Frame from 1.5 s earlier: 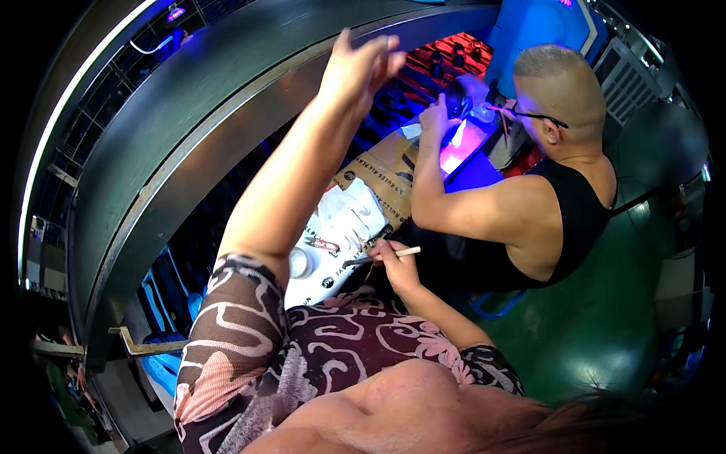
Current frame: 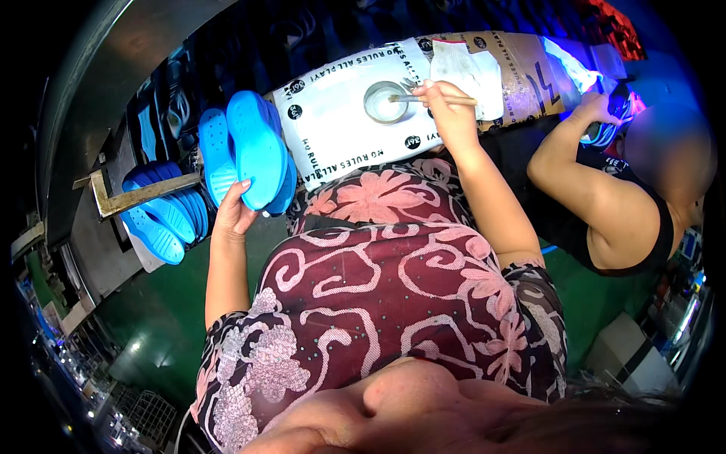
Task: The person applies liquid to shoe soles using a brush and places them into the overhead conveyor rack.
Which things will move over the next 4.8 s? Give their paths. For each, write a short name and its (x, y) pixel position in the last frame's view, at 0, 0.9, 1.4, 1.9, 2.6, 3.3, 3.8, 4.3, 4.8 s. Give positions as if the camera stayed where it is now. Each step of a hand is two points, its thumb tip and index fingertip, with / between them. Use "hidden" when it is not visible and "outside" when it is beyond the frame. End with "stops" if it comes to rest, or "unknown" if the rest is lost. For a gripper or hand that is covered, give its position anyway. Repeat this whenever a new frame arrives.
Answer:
wooden-handled brush: (433, 100) (412, 158) (420, 162) (424, 169) (434, 161) (451, 155) (499, 142) (475, 150) (448, 143)
blue shoe sole: (258, 148) (278, 89) (285, 96) (285, 102) (323, 93) (322, 92) (309, 63) hidden hidden
left hand: (246, 176)/(256, 165) (330, 148)/(304, 122) (336, 152)/(312, 126) (343, 151)/(325, 132) (350, 145)/(326, 118) (347, 144)/(324, 116) (337, 155)/(311, 97) unknown
right hand: (423, 87)/(416, 94) (404, 144)/(399, 152) (407, 150)/(409, 156) (408, 159)/(410, 162) (422, 144)/(422, 152) (450, 131)/(439, 143) (501, 122)/(479, 129) (487, 135)/(466, 143) (454, 126)/(435, 135)

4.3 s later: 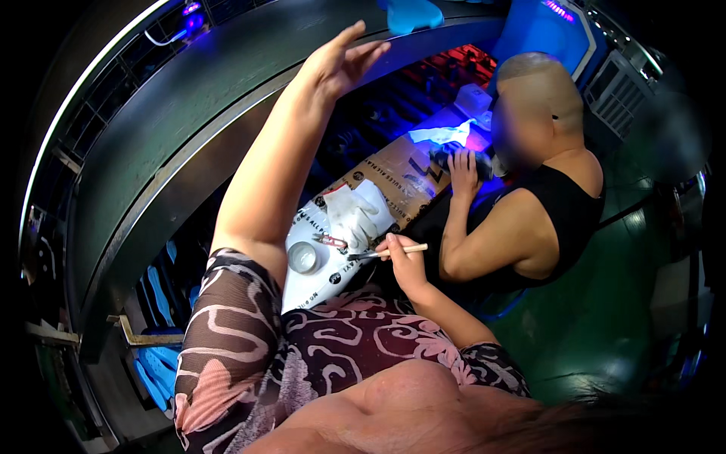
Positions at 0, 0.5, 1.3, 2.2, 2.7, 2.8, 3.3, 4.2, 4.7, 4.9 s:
wooden-handled brush: (388, 252) (369, 258) (343, 261) (315, 277) (307, 282) (303, 287) (303, 288) (361, 267) (355, 267) (356, 269)
blue shoe sole: (230, 309) (230, 309) (170, 305) (215, 259) (216, 262) (216, 262) (217, 268) (189, 235) (393, 10) hidden
left hand: (362, 25)/(366, 34) (224, 274)/(217, 261) (222, 339)/(211, 329) (256, 297)/(241, 282) (256, 298)/(242, 284) (256, 298)/(242, 284) (257, 296)/(249, 284) (223, 291)/(207, 256) (321, 23)/(328, 33) (323, 113)/(334, 100)
right hand: (389, 236)/(380, 250) (368, 243)/(358, 256) (341, 242)/(337, 260) (301, 266)/(308, 277) (294, 271)/(301, 278) (289, 282)/(300, 285) (287, 283)/(298, 287) (346, 253)/(343, 267) (351, 252)/(348, 266) (354, 253)/(346, 266)

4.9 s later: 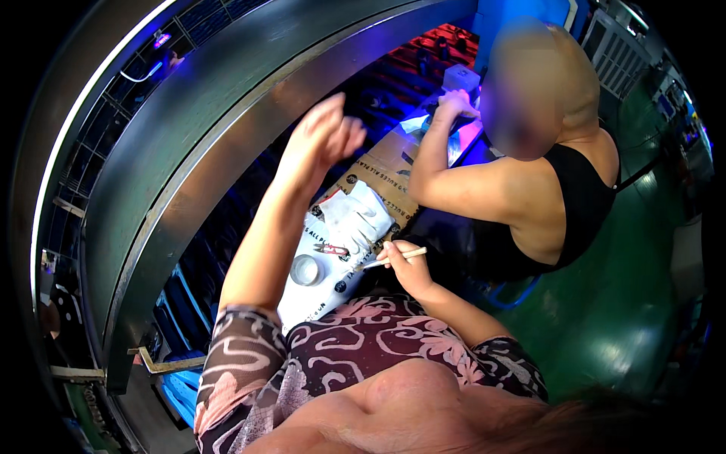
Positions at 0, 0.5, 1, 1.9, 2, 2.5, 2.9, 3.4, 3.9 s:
wooden-handled brush: (391, 260) (370, 265) (364, 246) (350, 241) (349, 242) (333, 290) stops
blue shoe sole: (259, 315) (259, 315) (259, 332) (226, 307) (224, 302) (237, 278) (241, 283) (243, 288) (243, 294)
left hand: (335, 117)/(343, 102) (256, 357)/(244, 346) (259, 353)/(254, 346) (275, 330)/(266, 322) (273, 323)/(262, 316) (288, 305)/(273, 294) (290, 307)/(273, 296) (293, 309)/(273, 297) (293, 308)/(282, 297)
right hand: (388, 245)/(382, 258) (362, 255)/(357, 269) (355, 234)/(356, 245) (349, 226)/(343, 240) (350, 224)/(341, 239) (322, 283)/(326, 290) stops

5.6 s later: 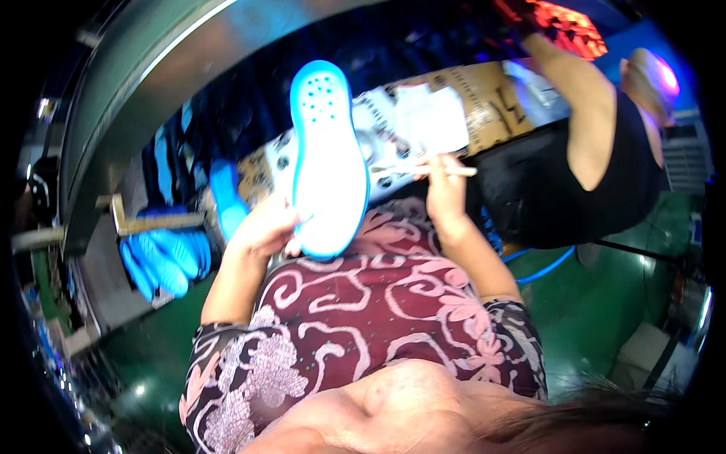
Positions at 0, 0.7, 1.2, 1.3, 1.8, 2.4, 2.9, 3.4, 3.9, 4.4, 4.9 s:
wooden-handled brush: (425, 170) (421, 166) (388, 163) (388, 164) (395, 167) (357, 187) (361, 190) (354, 193) (350, 192) (349, 193) (415, 177)
blue shoe sole: (228, 199) (219, 206) (216, 208) (218, 202) (232, 203) (236, 149) (246, 145) (246, 147) (245, 155) (244, 165) (214, 120)
left hand: (307, 210)/(326, 188) outside (223, 243)/(203, 233) (223, 239)/(210, 232) (229, 229)/(229, 229) (275, 195)/(260, 177) (284, 191)/(266, 171) (286, 193)/(269, 174) (289, 191)/(275, 177) (288, 193)/(282, 179) (254, 182)/(243, 145)
right hand: (431, 153)/(417, 164) (429, 150)/(412, 162) (392, 147)/(378, 161) (386, 148)/(374, 163) (401, 146)/(388, 162) (347, 170)/(347, 183) (348, 177)/(353, 188) (337, 186)/(348, 191) (338, 181)/(342, 188) (336, 185)/(345, 189) (409, 161)/(398, 173)

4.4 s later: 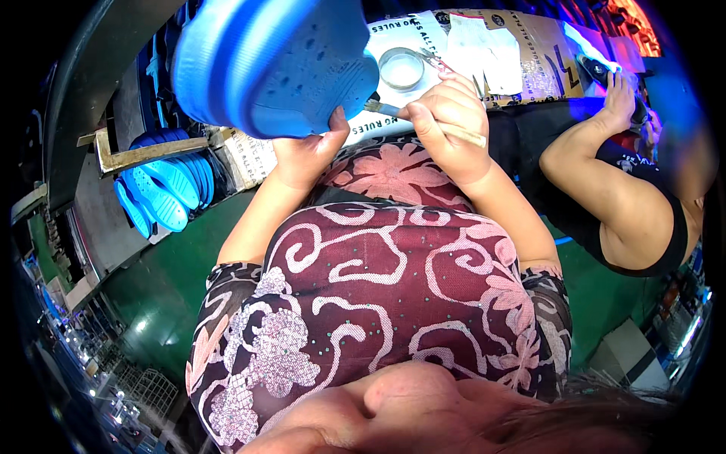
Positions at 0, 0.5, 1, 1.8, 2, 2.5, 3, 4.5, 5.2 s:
wooden-handled brush: (425, 121) (495, 120) (481, 122) (289, 90) hidden hidden hidden hidden (446, 91)
blue shoe sole: (289, 66) outside hidden hidden hidden hidden hidden hidden hidden
double stack of blue shoe soles: (170, 186) (170, 186) (170, 186) (170, 186) (170, 186) (179, 177) (216, 201) (185, 150) (204, 136)
blue shoe sole: (175, 183) (175, 183) (175, 183) (175, 183) (175, 183) (184, 161) (222, 179) (233, 127) (235, 129)
left hand: (338, 109)/(334, 91) (312, 88)/(296, 38) unknown
right hand: (412, 108)/(418, 115) (496, 101)/(476, 110) (493, 105)/(472, 114) (264, 72)/(261, 79) (217, 142)/(213, 133) (202, 177)/(218, 152) (244, 182)/(243, 160) (274, 135)/(278, 116) (473, 77)/(440, 85)

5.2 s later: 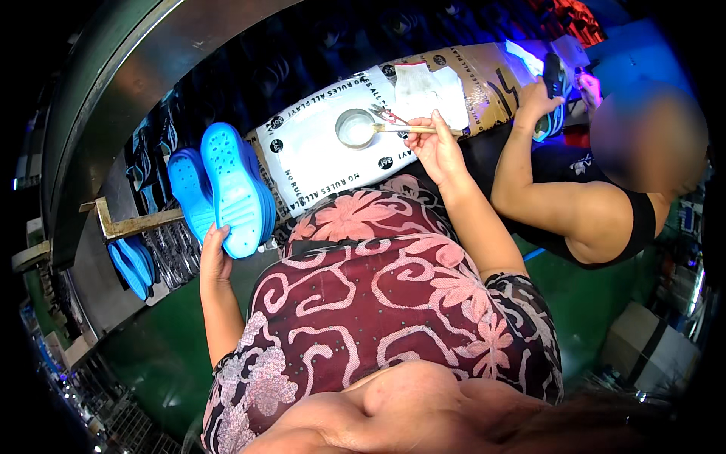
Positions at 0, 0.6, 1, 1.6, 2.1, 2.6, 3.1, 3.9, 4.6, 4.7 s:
wooden-handled brush: (417, 129) (406, 147) (378, 165) (388, 160) (387, 169) (373, 179) (379, 175) (431, 162) (404, 155) (405, 149)
blue shoe sole: (231, 190) (263, 101) (252, 109) (247, 126) (243, 134) (236, 148) (241, 176) hidden hidden hidden
left hand: (225, 224)/(230, 210) (306, 158)/(291, 141) (306, 159)/(291, 139) (304, 168)/(284, 143) (305, 171)/(287, 150) (307, 173)/(296, 156) (306, 171)/(297, 155) outside (176, 230)/(160, 221) (184, 247)/(164, 240)
right hand: (438, 112)/(411, 125) (416, 127)/(394, 141) (372, 154)/(369, 159) (378, 148)/(375, 155) (374, 159)/(373, 165) (361, 170)/(363, 173) (367, 165)/(370, 170) (432, 144)/(418, 155) (403, 137)/(389, 149) (403, 132)/(388, 144)

